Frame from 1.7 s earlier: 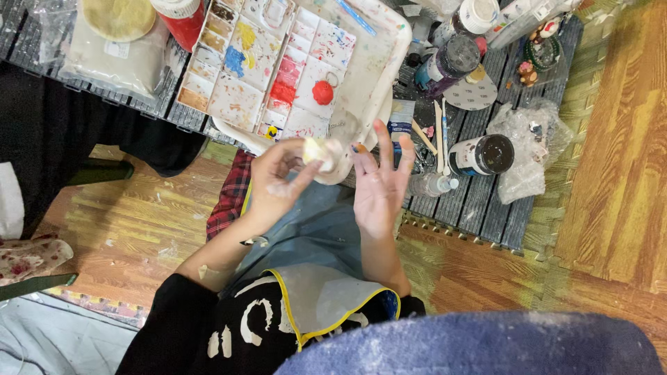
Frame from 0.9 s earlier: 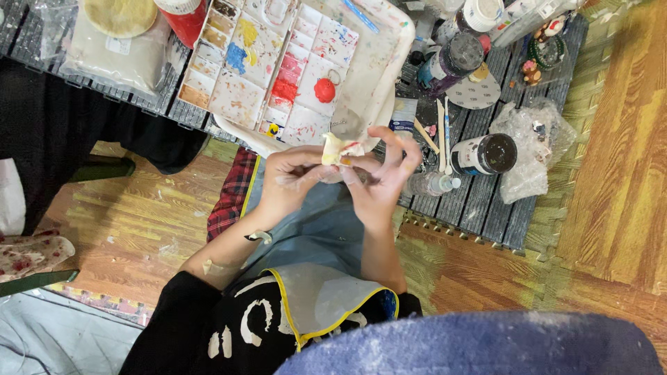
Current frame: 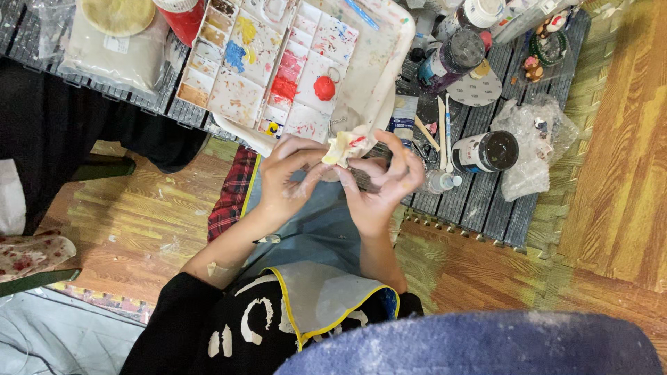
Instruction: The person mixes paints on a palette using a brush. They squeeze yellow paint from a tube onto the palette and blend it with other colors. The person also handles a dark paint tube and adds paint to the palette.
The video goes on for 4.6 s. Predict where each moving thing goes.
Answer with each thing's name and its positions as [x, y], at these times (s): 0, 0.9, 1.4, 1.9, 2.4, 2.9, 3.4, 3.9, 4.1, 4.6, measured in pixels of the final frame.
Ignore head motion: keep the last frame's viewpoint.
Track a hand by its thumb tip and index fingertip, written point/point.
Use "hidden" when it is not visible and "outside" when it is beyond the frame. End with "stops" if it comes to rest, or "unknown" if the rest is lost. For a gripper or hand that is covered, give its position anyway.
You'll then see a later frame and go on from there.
small painted figurine: [343, 148] [349, 151] [360, 167] hidden hidden hidden [403, 124] stops
blue paintbrush with white tip: [360, 12] [360, 12] [360, 12] [360, 12] [354, 12] [353, 113] [335, 145] [334, 147] [335, 148] [382, 113]
left hand: [328, 164]/[326, 155] [281, 158]/[297, 135] [306, 166]/[323, 146] [300, 168]/[299, 149] [290, 176]/[287, 165] [292, 158]/[284, 139] [305, 144]/[298, 133] [294, 146]/[285, 140] [292, 145]/[284, 142] [271, 146]/[266, 146]
right hand: [340, 168]/[407, 149] [353, 162]/[366, 143] [366, 168]/[368, 163] [403, 102]/[413, 82] [368, 20]/[375, 7] [392, 119]/[387, 115] [377, 147]/[377, 144] [375, 150]/[376, 147] [375, 150]/[375, 149] [407, 130]/[404, 125]

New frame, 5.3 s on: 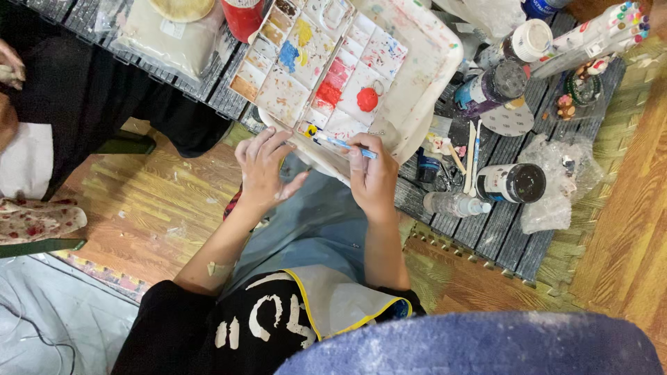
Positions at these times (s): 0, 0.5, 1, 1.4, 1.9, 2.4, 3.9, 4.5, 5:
left hand: [310, 169]/[291, 142] [321, 167]/[295, 143] [317, 165]/[293, 146] [316, 162]/[294, 145] [314, 162]/[292, 148] [307, 155]/[294, 144] stops

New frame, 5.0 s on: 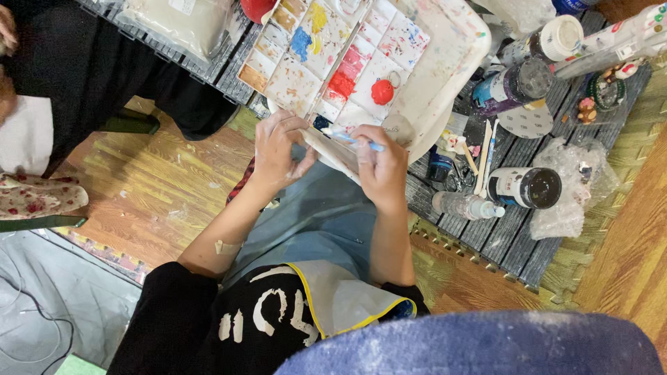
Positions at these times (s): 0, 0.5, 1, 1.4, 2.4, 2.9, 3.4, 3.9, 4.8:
blue paintbrush with white tip: [354, 140] [360, 136] [361, 137] [361, 137] [358, 139] [360, 141] [362, 138] [410, 137] [387, 143]
right hand: [362, 135]/[358, 131] [365, 133]/[361, 128] [362, 134]/[360, 130] [363, 136]/[360, 132] [362, 138]/[359, 134] [370, 135]/[363, 133] [371, 138]/[369, 131] [436, 135]/[426, 131] [393, 140]/[393, 138]

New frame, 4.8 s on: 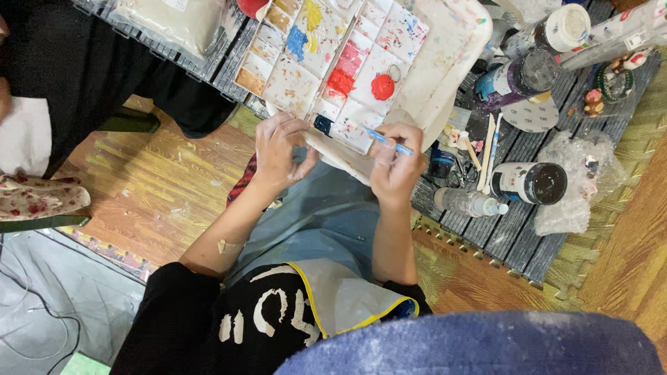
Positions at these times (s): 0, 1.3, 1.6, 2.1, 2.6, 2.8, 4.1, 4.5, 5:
blue paintbrush with white tip: [386, 141] [354, 142] [360, 138] [360, 135] [359, 136] [353, 137] [365, 143] [408, 122] [396, 117]
left hand: [315, 145]/[303, 140] [317, 144]/[305, 137] [316, 144]/[304, 139] [315, 145]/[304, 137] [315, 144]/[304, 139] [315, 145]/[303, 139] [289, 150]/[274, 149] [257, 101]/[241, 72] [277, 119]/[262, 99]
right hand: [392, 137]/[393, 136] [363, 137]/[361, 132] [364, 132]/[363, 129] [363, 133]/[359, 128] [366, 127]/[362, 126] [364, 130]/[361, 128] [377, 137]/[371, 134] [408, 161]/[400, 143] [389, 147]/[380, 140]

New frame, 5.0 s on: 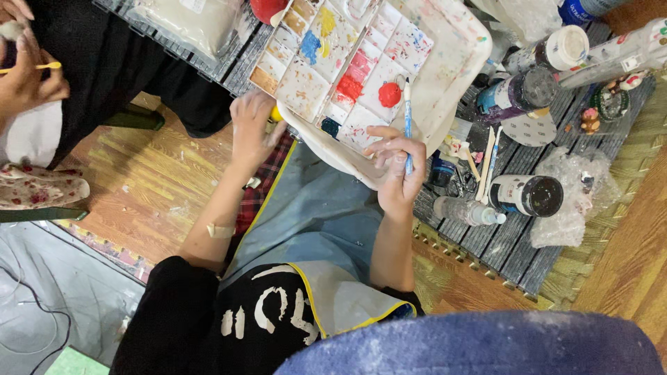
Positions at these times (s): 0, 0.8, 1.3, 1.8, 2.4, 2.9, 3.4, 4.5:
blue paintbrush with white tip: [407, 123] [335, 121] [354, 133] [382, 131] [436, 127] [463, 135] [455, 151] [465, 103]
small yellow paint jar: [275, 112] [306, 164] [316, 171] [338, 169] [320, 154] [238, 121] [273, 81] [258, 84]
black paint jar cap: hidden [319, 161] [333, 171] [349, 165] [385, 144] [402, 141] [400, 146] [426, 96]
left hand: [288, 121]/[276, 101] [311, 176]/[311, 149] [305, 175]/[317, 166] [321, 181]/[331, 160] [306, 169]/[311, 147] [253, 130]/[243, 110] [283, 96]/[264, 76] [277, 130]/[269, 115]
right hand: [399, 151]/[390, 145] [317, 177]/[340, 166] [333, 181]/[355, 170] [345, 182]/[376, 177] [376, 155]/[406, 160] [386, 154]/[425, 159] [386, 156]/[423, 169] [418, 111]/[444, 118]

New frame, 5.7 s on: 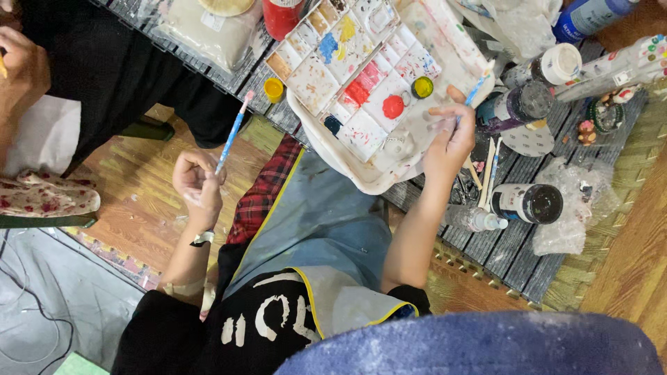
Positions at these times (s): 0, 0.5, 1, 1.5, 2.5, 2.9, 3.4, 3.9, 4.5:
blue paintbrush with white tip: [472, 94] [463, 83] [441, 71] [432, 68] [437, 75] stops
blue paintbrush with pink tip: [232, 135] [263, 133] [287, 138] [286, 140] [340, 165] [327, 161] [339, 155] [355, 153] [327, 165]
small yellow paint jar: [274, 90] [274, 90] [274, 90] [274, 90] [274, 90] [274, 90] [274, 90] [266, 92] [293, 131]
left hand: [215, 168]/[208, 169] [239, 167]/[231, 162] [260, 167]/[254, 163] [262, 169]/[254, 164] [304, 185]/[302, 186] [297, 183]/[295, 183] [312, 194]/[306, 190] [276, 105]/[257, 83] [290, 136]/[284, 115]
right hand: [448, 119]/[445, 108] [460, 89]/[474, 77] [445, 71]/[453, 62] [436, 72]/[444, 61] [384, 145]/[381, 136] [424, 157]/[398, 138] [333, 179]/[328, 168] [369, 170]/[379, 166] [333, 181]/[343, 176]

